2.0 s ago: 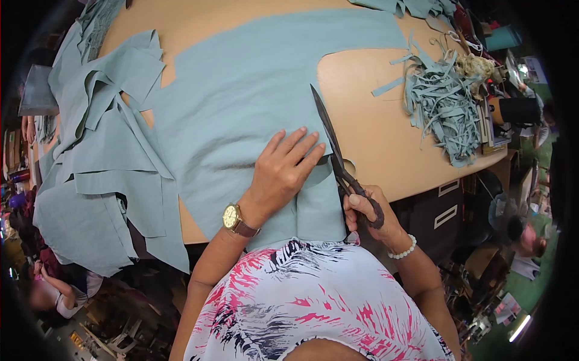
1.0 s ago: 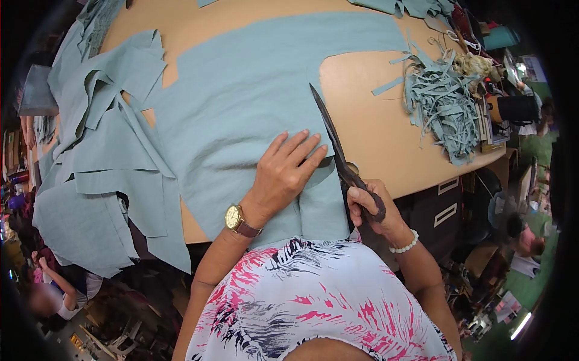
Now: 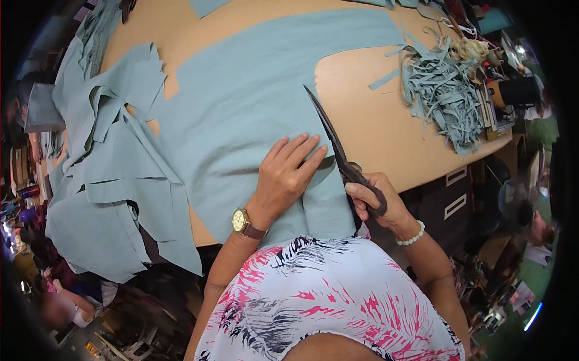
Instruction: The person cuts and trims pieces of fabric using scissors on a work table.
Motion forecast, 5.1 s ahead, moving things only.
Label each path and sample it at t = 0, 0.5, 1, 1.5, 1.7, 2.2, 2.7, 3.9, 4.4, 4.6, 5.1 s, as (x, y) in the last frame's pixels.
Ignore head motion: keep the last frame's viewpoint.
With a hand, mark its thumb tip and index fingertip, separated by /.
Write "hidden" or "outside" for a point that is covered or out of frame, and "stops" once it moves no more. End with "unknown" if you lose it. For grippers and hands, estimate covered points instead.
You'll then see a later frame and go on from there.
large black scissors: (344, 163) (345, 161) (344, 160) (342, 159) (350, 184) (359, 192) (363, 193) (362, 188) (353, 183) (351, 180) (344, 178)
light teal fabric panel: (252, 117) (259, 90) (263, 123) (269, 134) (274, 155) (259, 154) (260, 150) (258, 150) (249, 161) stops
left hand: (312, 162)/(322, 148) (296, 128)/(299, 109) (282, 109)/(272, 57) (283, 115)/(261, 72) (267, 133)/(248, 130) (267, 64)/(256, 38) (299, 38)/(288, 23) (278, 95)/(279, 45) (276, 131)/(257, 70) unknown
right hand: (345, 185)/(358, 200) (345, 182)/(357, 198) (345, 181)/(356, 197) (345, 179)/(355, 195) (355, 201)/(368, 213) (358, 205)/(371, 213) (356, 205)/(369, 213) (356, 201)/(373, 210) (368, 198)/(364, 212) (362, 196)/(362, 209) (346, 187)/(351, 203)

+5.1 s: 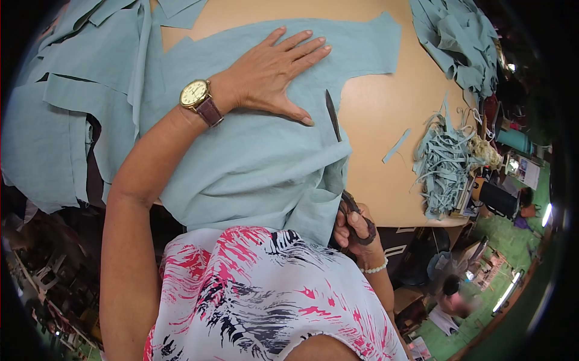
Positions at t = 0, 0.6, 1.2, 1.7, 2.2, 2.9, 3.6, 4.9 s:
large black scissors: (348, 200) (338, 200) (330, 203) (328, 199) (335, 183) (324, 180) (323, 160) (331, 142)
light teal fabric panel: (267, 137) (267, 140) (266, 142) (267, 139) (268, 136) (271, 144) (262, 144) (259, 117)
right hand: (351, 212)/(342, 225) (327, 214)/(339, 225) (316, 217)/(329, 232) (326, 217)/(323, 233) (341, 191)/(323, 206) (312, 192)/(316, 211) (314, 184)/(313, 201) (322, 172)/(321, 192)

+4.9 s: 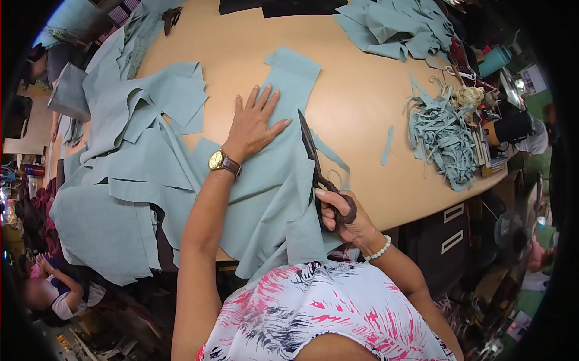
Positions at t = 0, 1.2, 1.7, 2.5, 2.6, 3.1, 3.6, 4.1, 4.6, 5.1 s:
large black scissors: (316, 170) (313, 158) (312, 163) (300, 152) (299, 153) (298, 156) (289, 145) (289, 146) (284, 135) (286, 134)
light teal fabric panel: (271, 176) (275, 182) (278, 187) (281, 187) (281, 188) (282, 189) (282, 191) stops
left hand: (286, 122)/(276, 92) (286, 123)/(267, 96) (280, 125)/(261, 101) (281, 128)/(255, 107) stops
right hand: (319, 192)/(327, 207) (316, 174)/(322, 187) (313, 182)/(319, 193) (304, 166)/(302, 172) (302, 167)/(300, 174) (299, 172)/(299, 181) (291, 154)/(296, 166) (287, 156)/(293, 168) (283, 143)/(289, 157) (282, 146)/(286, 157)

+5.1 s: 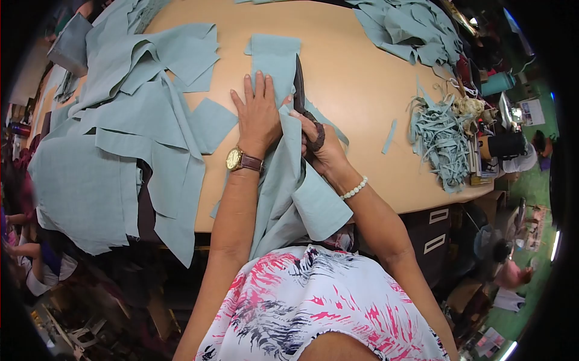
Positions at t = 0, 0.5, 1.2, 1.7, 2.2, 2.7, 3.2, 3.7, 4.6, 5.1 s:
large black scissors: (300, 102) (291, 79) (276, 96) (283, 103) (293, 92) (299, 87) (296, 89) (290, 94) (289, 91) (297, 91)
light teal fabric panel: (280, 167) (265, 123) (239, 140) (248, 143) (254, 142) (258, 140) (258, 137) (257, 138) (250, 134) (254, 140)
left hand: (288, 99)/(265, 76) (259, 34)/(230, 34) (217, 47)/(206, 30) (227, 46)/(207, 23) (259, 53)/(222, 13) (275, 62)/(241, 19) (272, 60)/(238, 18) (265, 60)/(232, 19) (240, 37)/(221, 5) (251, 53)/(228, 12)
right hand: (294, 113)/(296, 126) (292, 100)/(299, 117) (288, 122)/(299, 136) (297, 126)/(305, 143) (315, 118)/(309, 139) (313, 115)/(308, 133) (302, 118)/(305, 134) (290, 125)/(296, 135) (303, 124)/(297, 136) (302, 123)/(300, 133)

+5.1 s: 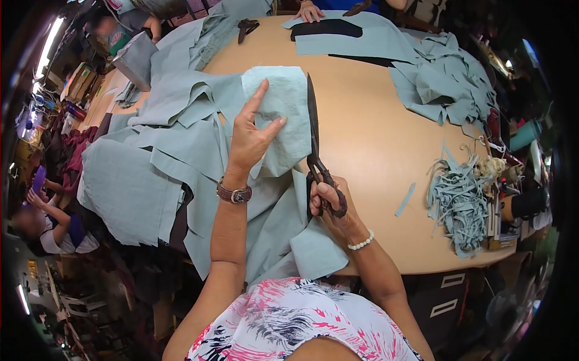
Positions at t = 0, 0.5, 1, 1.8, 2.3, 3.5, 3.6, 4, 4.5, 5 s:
large black scissors: (315, 157) (318, 157) (318, 157) (317, 160) (313, 162) (356, 138) (373, 138) (372, 132) stops
light teal fabric panel: (276, 191) (279, 191) (280, 189) (279, 190) (277, 190) (287, 212) (283, 211) (285, 211) (299, 230) (304, 223)
long thin teal fabric trimming: hidden hidden hidden hidden hidden (300, 144) (300, 144) (295, 148) (420, 180) hidden
left hand: (282, 120)/(266, 82) (288, 124)/(273, 85) (288, 123)/(270, 82) (286, 121)/(269, 81) (280, 120)/(263, 80) (247, 141)/(250, 111) (227, 143)/(236, 114) (210, 145)/(222, 115) (238, 147)/(246, 119) (300, 174)/(304, 143)
right hand: (314, 184)/(313, 191) (316, 185)/(313, 190) (315, 185)/(313, 189) (310, 185)/(314, 193) (303, 186)/(313, 197) (343, 166)/(354, 174) (363, 163)/(372, 165) (301, 146)/(306, 127) (424, 181)/(426, 175) (329, 139)/(327, 137)

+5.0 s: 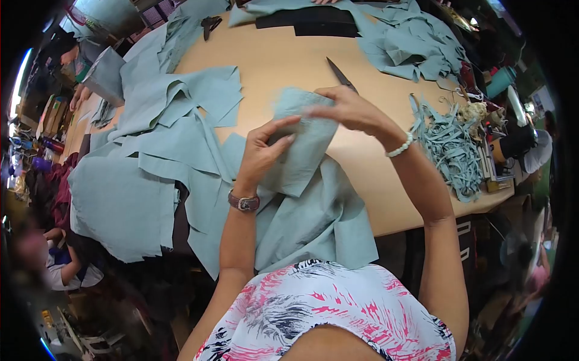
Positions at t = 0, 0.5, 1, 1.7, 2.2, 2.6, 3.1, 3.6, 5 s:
large black scissors: (342, 77) (342, 77) (342, 77) (350, 93) (365, 119) (375, 188) (358, 164) (359, 164) (352, 155)
light teal fabric panel: (308, 190) (317, 145) (216, 118) (208, 146) (215, 144) stops
left hand: (294, 142)/(291, 111) (268, 93)/(267, 86) (147, 167)/(156, 149) (283, 138)/(281, 115) (320, 146)/(327, 135) (331, 142)/(337, 132) (335, 144)/(340, 135) (335, 146)/(342, 136) (334, 152)/(343, 141)
right hand: (315, 101)/(312, 103) (456, 6)/(449, 2) (385, 131)/(379, 132) (343, 115)/(349, 105) (372, 149)/(377, 143) (378, 225)/(383, 231) (364, 197)/(368, 212) (362, 195)/(368, 211) (361, 185)/(364, 204)

